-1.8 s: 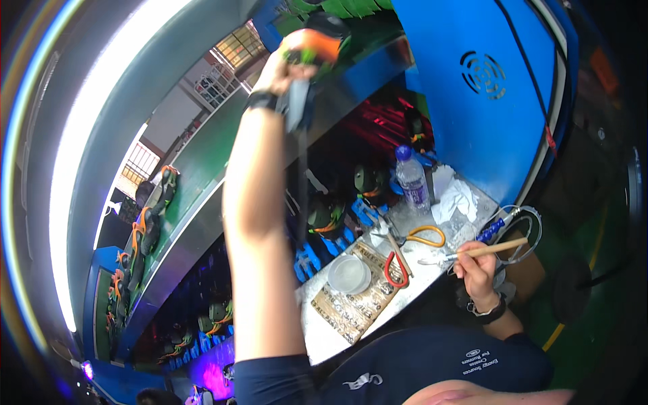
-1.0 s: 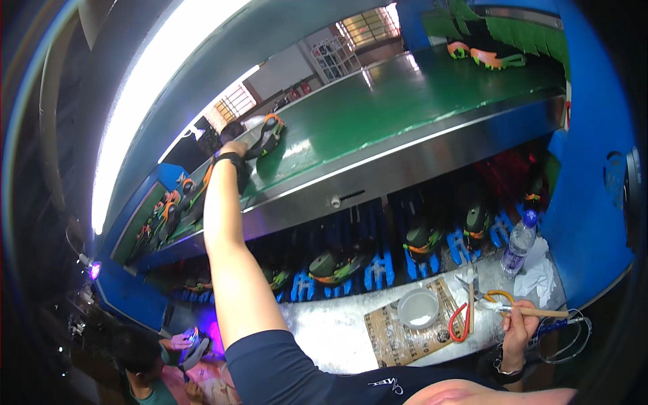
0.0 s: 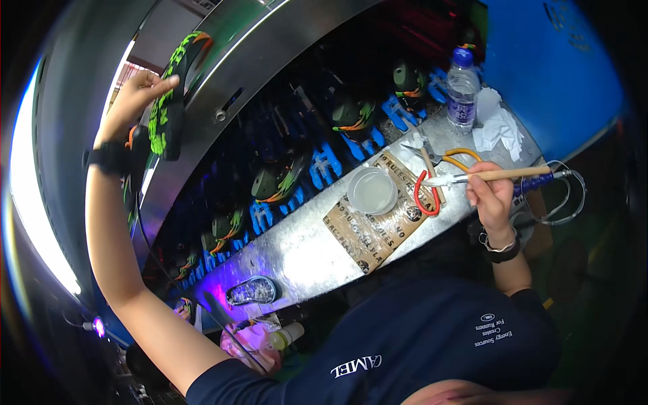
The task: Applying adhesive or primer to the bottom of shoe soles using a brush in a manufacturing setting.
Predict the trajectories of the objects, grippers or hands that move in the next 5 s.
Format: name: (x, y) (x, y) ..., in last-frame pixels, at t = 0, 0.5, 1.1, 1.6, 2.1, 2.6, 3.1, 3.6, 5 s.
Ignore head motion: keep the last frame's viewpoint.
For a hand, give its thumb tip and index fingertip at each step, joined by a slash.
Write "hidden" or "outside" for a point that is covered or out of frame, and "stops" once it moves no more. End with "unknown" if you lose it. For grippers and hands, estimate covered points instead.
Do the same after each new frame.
wooden-handled glue brush: (491, 176) (461, 179) (401, 169) (403, 193) (386, 197) (398, 216) (402, 219) (393, 231) (498, 206)
black, orange and green sole: (174, 96) (142, 140) (312, 270) (315, 284) (323, 289) (325, 286) (323, 284) (324, 276) (213, 29)
left hand: (181, 84)/(165, 88) (127, 122)/(139, 102) (304, 242)/(335, 240) (303, 241)/(329, 238) (310, 245)/(340, 244) (308, 242)/(334, 234) (307, 243)/(331, 228) (308, 235)/(325, 211) (197, 42)/(178, 56)
right hand: (474, 178)/(472, 171) (436, 185)/(435, 178) (386, 187)/(386, 180) (372, 204)/(370, 198) (355, 211)/(354, 210) (373, 231)/(371, 229) (375, 231)/(372, 227) (366, 247)/(363, 242) (483, 212)/(476, 204)

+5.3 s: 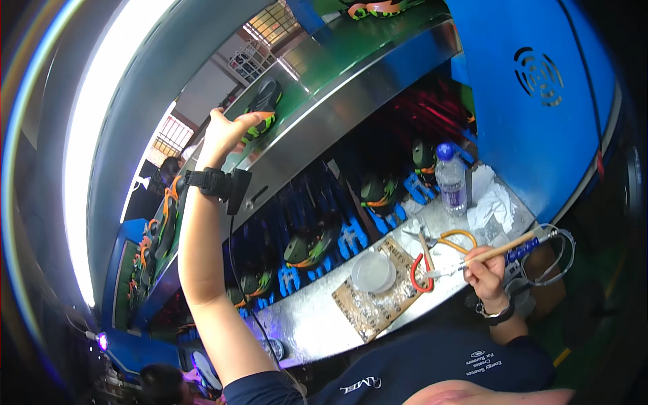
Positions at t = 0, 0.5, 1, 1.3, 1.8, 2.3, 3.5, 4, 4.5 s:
wooden-handled glue brush: (488, 255) (501, 245) (491, 253) (497, 264) (481, 281) (410, 250) (380, 292) (382, 307) (391, 291)
black, orange and green sole: (259, 111) (297, 42) stops
black, orange and green sole: (178, 204) (177, 200) (177, 197) (171, 190) (153, 193) (262, 312) (294, 275) (290, 268) (293, 265)
left hand: (259, 115)/(223, 116) (276, 84)/(255, 88) (193, 187)/(178, 198) (165, 186)/(158, 202) (172, 186)/(144, 172) (238, 318)/(264, 287) (285, 307)/(293, 275) (291, 319)/(295, 288) (288, 310)/(295, 278)
right hand: (473, 263)/(469, 259) (492, 246)/(490, 244) (480, 257)/(477, 253) (485, 267)/(482, 262) (468, 286)/(466, 281) (391, 269)/(391, 265) (357, 302)/(356, 298) (360, 318)/(359, 315) (374, 302)/(370, 296)

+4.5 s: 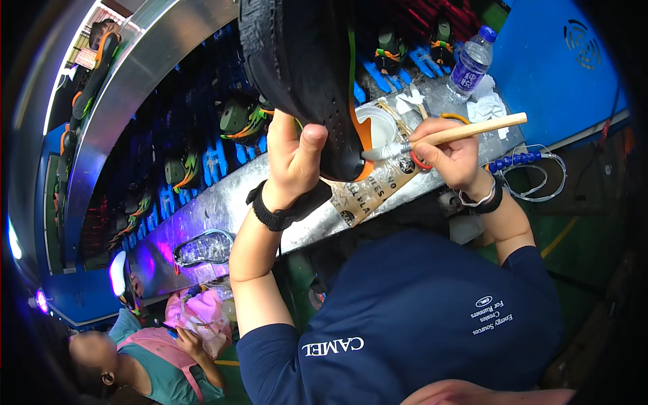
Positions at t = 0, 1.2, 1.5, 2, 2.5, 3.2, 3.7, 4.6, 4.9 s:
wooden-handled glue brush: (448, 136) (457, 104) (469, 79) (477, 112) (555, 172) (528, 145) (517, 134) (491, 132) (412, 112)
black, orange and green sole: (309, 76) (349, 100) (357, 106) (359, 98) hidden hidden hidden hidden hidden
black, orange and green sole: hidden hidden hidden hidden (66, 60) (99, 28) (91, 53) (58, 88) (249, 184)
left hand: (320, 132)/(321, 88) (347, 101)/(354, 90) (357, 112)/(361, 95) (364, 93)/(368, 91) unknown
right hand: (418, 150)/(414, 141) (414, 112)/(415, 109) (426, 84)/(425, 76) (439, 106)/(440, 105) (547, 165)/(546, 156) (517, 139)/(514, 132) (504, 130)/(501, 123) (472, 135)/(472, 127) (390, 128)/(390, 125)

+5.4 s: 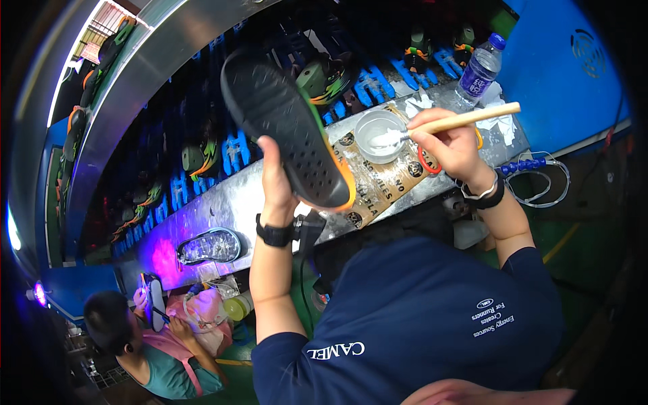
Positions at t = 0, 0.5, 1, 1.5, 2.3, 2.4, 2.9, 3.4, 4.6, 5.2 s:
wooden-handled glue brush: (448, 123) (448, 136) (449, 159) (448, 145) (454, 132) (446, 141) (448, 132) (474, 84) (544, 162) (524, 154)
black, orange and green sole: (289, 132) (323, 90) (313, 78) (314, 77) (346, 90) (348, 91) (357, 98) (367, 106) (359, 82) outside
left hand: (259, 142)/(302, 122) (324, 122)/(327, 79) (343, 146)/(335, 84) (339, 144)/(336, 88) (348, 83)/(338, 65) unknown
right hand: (415, 136)/(413, 134) (408, 148)/(407, 147) (408, 168)/(408, 168) (418, 156)/(415, 148) (415, 141)/(414, 137) (412, 150)/(410, 146) (411, 140)/(411, 137) (432, 84)/(432, 78) (533, 160)/(531, 148) (512, 152)/(510, 145)

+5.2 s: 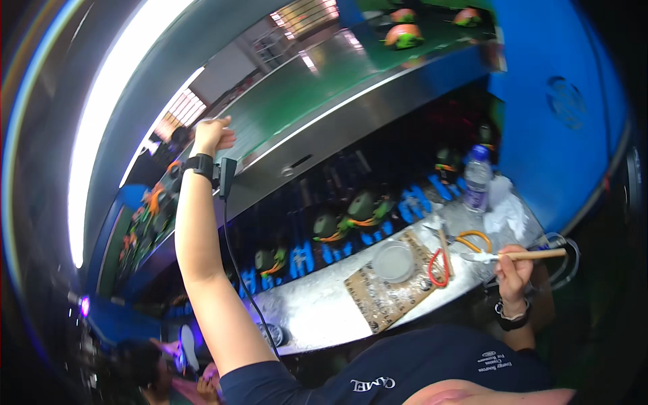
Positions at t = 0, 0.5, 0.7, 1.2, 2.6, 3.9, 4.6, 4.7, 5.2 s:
wooden-handled glue brush: (518, 256) (499, 236) (493, 232) (486, 239) (426, 243) (411, 280) (412, 263) (411, 271) (400, 320)
black, orange and green sole: hidden (208, 141) (199, 140) (232, 157) (333, 325) (349, 324) (353, 322) (353, 320) (352, 314)
left hand: (233, 115)/(231, 123) (200, 158)/(187, 161) (174, 159)/(166, 161) (224, 146)/(208, 142) (322, 297)/(347, 295) (338, 283)/(363, 291) (340, 282)/(359, 276) (340, 282)/(359, 278) (340, 278)/(355, 271)
right hand: (505, 258)/(504, 252) (487, 236)/(486, 234) (478, 234)/(477, 230) (473, 243)/(472, 238) (411, 255)/(413, 254) (390, 293)/(388, 288) (391, 274)/(389, 271) (389, 282)/(388, 279) (376, 331)/(373, 327)

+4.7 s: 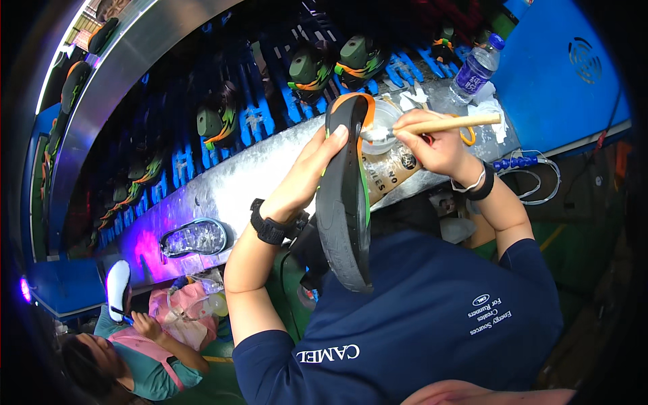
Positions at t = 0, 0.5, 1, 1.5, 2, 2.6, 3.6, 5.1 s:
wooden-handled glue brush: (435, 126) (440, 184) (437, 146) (437, 129) (510, 151) (503, 146) (496, 127) (432, 99)
black, orange and green sole: (345, 192) (342, 183) (339, 198) (331, 193) outside outside hidden hidden
black, orange and green sole: hidden hidden hidden hidden hidden hidden (108, 42) (232, 155)
right hand: (402, 136)/(400, 133) (402, 202)/(399, 196) (401, 164)/(396, 159) (407, 133)/(405, 128) (499, 146)/(493, 141) (493, 145)/(487, 141) (483, 122)/(478, 121) (406, 108)/(405, 106)

